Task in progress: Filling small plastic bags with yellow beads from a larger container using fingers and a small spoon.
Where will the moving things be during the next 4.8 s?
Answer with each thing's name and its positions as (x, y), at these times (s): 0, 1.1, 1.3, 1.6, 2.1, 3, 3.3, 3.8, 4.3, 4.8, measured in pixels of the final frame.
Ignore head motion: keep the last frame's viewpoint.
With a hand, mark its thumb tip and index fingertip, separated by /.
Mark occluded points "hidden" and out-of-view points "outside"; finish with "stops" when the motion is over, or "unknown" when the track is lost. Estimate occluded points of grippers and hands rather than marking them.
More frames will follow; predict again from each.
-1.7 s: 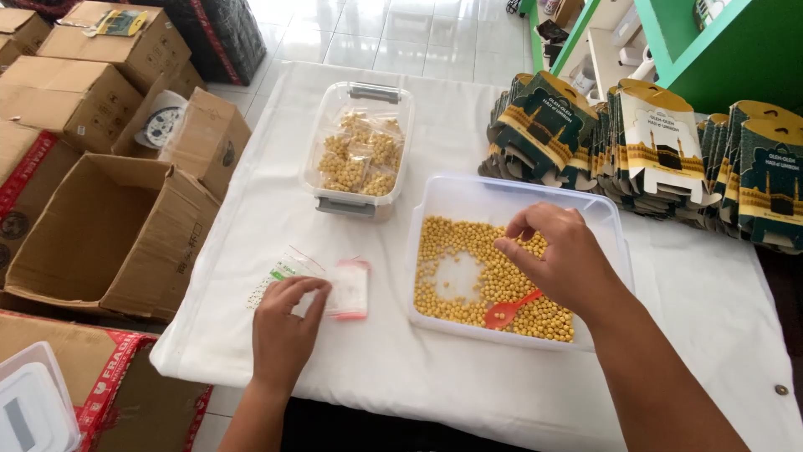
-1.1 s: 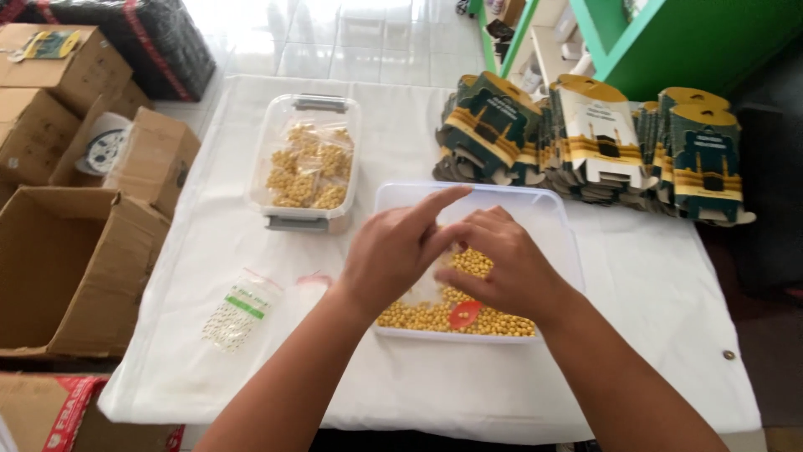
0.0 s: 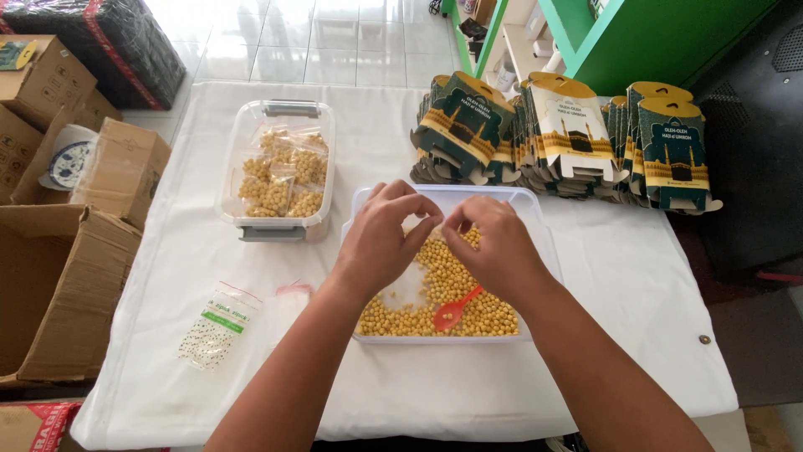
small clear zip bag: (439, 226) (443, 200) (439, 199) (442, 222) (441, 223) (443, 227) (442, 228) (440, 224) (440, 213) (437, 228)
left hand: (435, 221)/(437, 215) (441, 214)/(442, 214) (441, 217)/(439, 217) (445, 225)/(439, 223) (440, 219)/(437, 219) (439, 229)/(430, 231) (436, 234)/(426, 234) (434, 226)/(426, 229) (443, 237)/(454, 191) (449, 242)/(452, 205)
right hand: (443, 226)/(449, 235) (441, 222)/(444, 225) (444, 221)/(446, 225) (445, 222)/(448, 225) (438, 222)/(442, 233) (439, 223)/(448, 238) (441, 225)/(449, 240) (446, 219)/(443, 224) (456, 217)/(441, 216) (455, 220)/(437, 221)

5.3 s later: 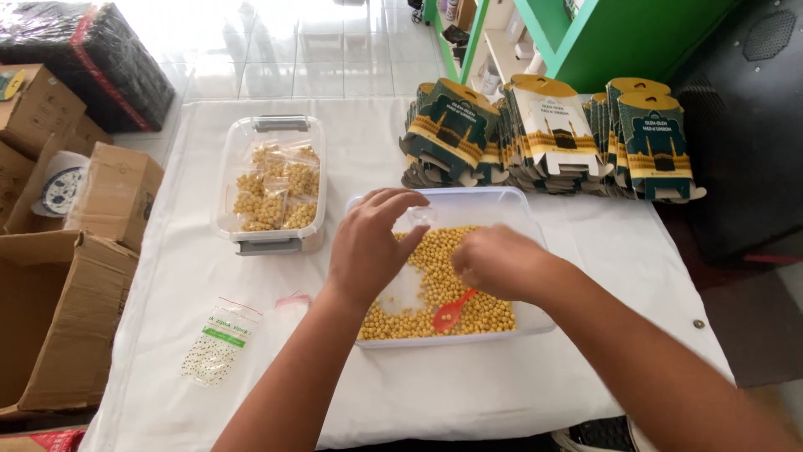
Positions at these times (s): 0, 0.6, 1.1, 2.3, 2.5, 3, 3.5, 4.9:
small red plastic spoon: (454, 309) (417, 283) (422, 316) (468, 237) (455, 258) (461, 281) (470, 206) (468, 314)
small clear zip bag: (418, 220) (412, 218) (414, 218) (419, 232) (418, 233) (417, 234) (420, 237) (413, 226)
left hand: (423, 233)/(427, 203) (424, 228)/(423, 199) (424, 229)/(422, 198) (434, 244)/(423, 214) (434, 242)/(423, 213) (435, 247)/(425, 213) (437, 250)/(428, 217) (427, 237)/(425, 202)
right hand: (470, 273)/(459, 277) (435, 275)/(433, 275) (433, 302)/(430, 312) (486, 219)/(494, 234) (466, 243)/(467, 246) (470, 275)/(466, 279) (482, 194)/(484, 200) (480, 302)/(486, 304)

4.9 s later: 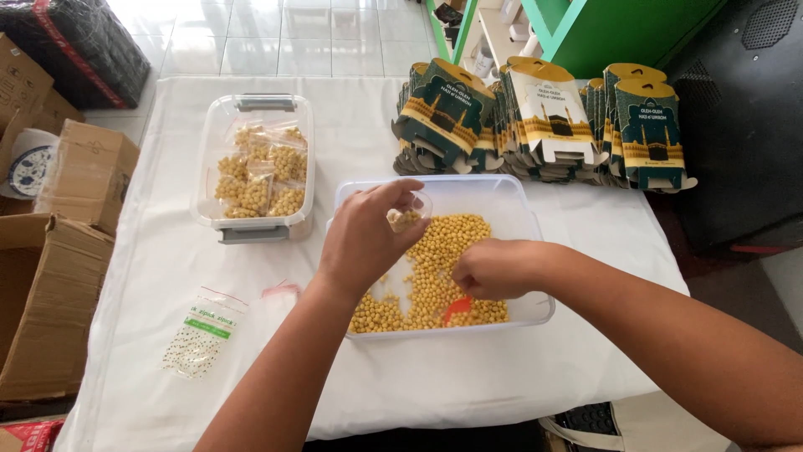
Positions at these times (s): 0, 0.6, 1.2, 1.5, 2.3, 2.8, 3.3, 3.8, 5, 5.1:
small red plastic spoon: (462, 304) (473, 198) (463, 189) (442, 295) (434, 293) stops
small clear zip bag: (408, 213) (414, 224) (407, 213) (409, 212) (424, 201) (426, 205) (431, 208) (431, 214) (436, 218) (437, 217)
left hand: (422, 226)/(421, 188) (431, 233)/(425, 198) (426, 224)/(416, 190) (429, 215)/(411, 200) (412, 190)/(417, 183) (412, 188)/(415, 184) (420, 194)/(418, 192) stops
right hand: (474, 291)/(480, 294) (491, 180)/(493, 190) (488, 173)/(503, 184) (467, 279)/(462, 282) (435, 190)/(439, 190) (437, 188)/(438, 187) (439, 190)/(442, 192) (437, 193)/(440, 198) (443, 190)/(445, 196) (443, 192)/(446, 197)

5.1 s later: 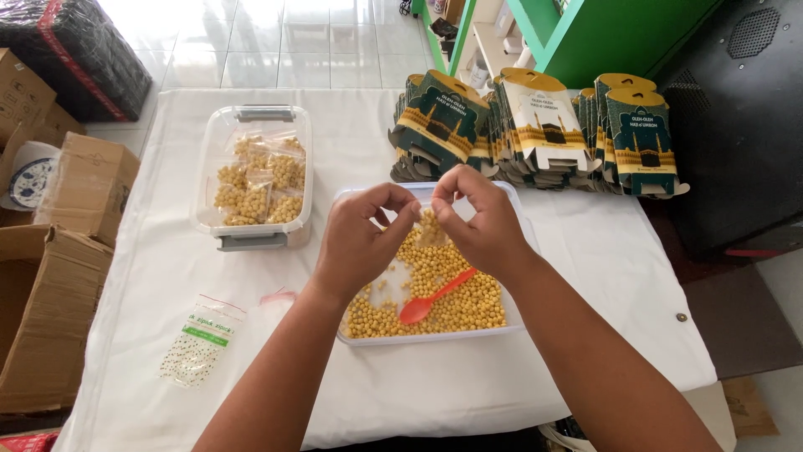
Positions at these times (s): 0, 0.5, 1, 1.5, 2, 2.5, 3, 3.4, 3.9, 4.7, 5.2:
small clear zip bag: (429, 225) (424, 226) (414, 212) (244, 148) hidden hidden hidden hidden hidden hidden hidden
small clear zip bag: hidden hidden hidden hidden hidden (273, 356) (230, 309) (399, 243) (406, 240) (409, 219) (410, 220)
left hand: (417, 204)/(418, 209) (419, 211)/(421, 209) (400, 197)/(402, 198) (223, 141)/(222, 120) (284, 350)/(281, 327) (272, 369)/(270, 365) (241, 302)/(227, 279) (392, 236)/(396, 234) (412, 236)/(411, 206) (422, 234)/(417, 241) (410, 233)/(408, 238)
right hand: (435, 199)/(439, 205) (427, 208)/(429, 210) (430, 196)/(437, 206) (416, 209)/(434, 211) (420, 211)/(439, 218) (423, 215)/(441, 223) (414, 211)/(433, 212) (405, 242)/(416, 241) (420, 248)/(438, 259) (417, 237)/(439, 225) (412, 244)/(433, 227)

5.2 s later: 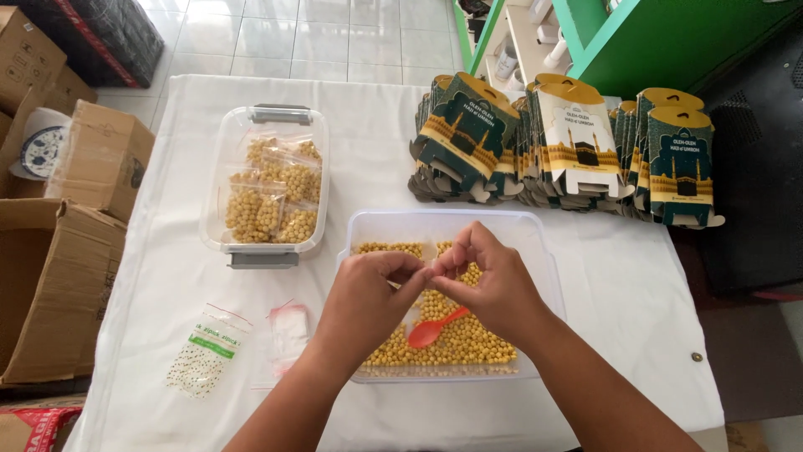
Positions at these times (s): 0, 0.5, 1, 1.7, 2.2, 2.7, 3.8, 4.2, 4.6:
small clear zip bag: (429, 257) (431, 261) (429, 265) (429, 269) (423, 261) (431, 286) (433, 292) (432, 290) (417, 272)
left hand: (428, 273)/(426, 276) (430, 272)/(431, 271) (429, 277)/(426, 285) (421, 282)/(415, 291) (435, 288)/(430, 290) (444, 294)/(446, 262) (444, 299)/(447, 265) (445, 293)/(449, 268) (441, 279)/(430, 254)
right hand: (429, 283)/(453, 268) (433, 279)/(457, 264) (431, 273)/(433, 278) (439, 268)/(450, 285) (430, 275)/(435, 282) (438, 283)/(448, 290) (441, 286)/(453, 301) (445, 288)/(447, 290) (460, 323)/(460, 323)

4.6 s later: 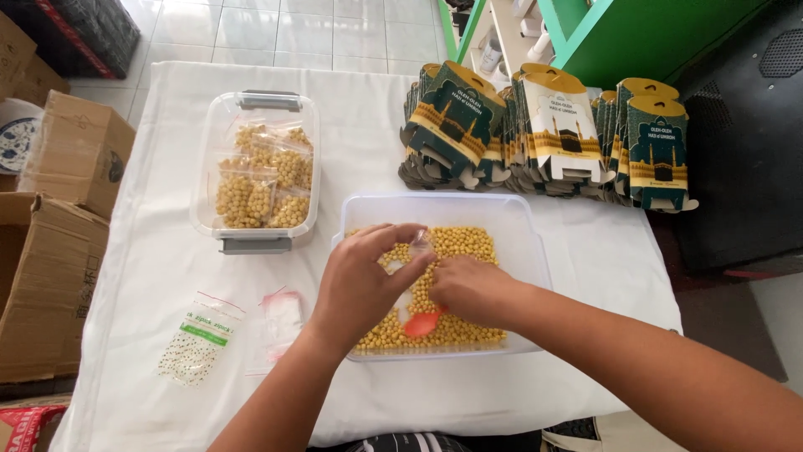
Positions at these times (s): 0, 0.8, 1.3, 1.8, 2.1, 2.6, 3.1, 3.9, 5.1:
small red plastic spoon: (430, 319) (444, 279) (452, 255) (440, 307) (471, 260) (467, 244) (435, 289) (483, 247) (458, 313)
small clear zip bag: (412, 251) (408, 250) (409, 253) (412, 262) (414, 265) (416, 270) (410, 260) (415, 270) (410, 263)
left hand: (435, 257)/(424, 233) (432, 259)/(423, 234) (433, 263)/(422, 231) (434, 275)/(425, 240) (432, 278)/(419, 243) (430, 284)/(418, 250) (434, 267)/(430, 231) (433, 279)/(423, 249) (435, 278)/(431, 244)
right hand: (452, 304)/(452, 304) (489, 272)/(491, 277) (475, 255)/(469, 257) (455, 297)/(451, 304) (488, 254)/(483, 261) (482, 237)/(485, 243) (458, 269)/(455, 272) (505, 239)/(501, 244) (476, 305)/(479, 310)

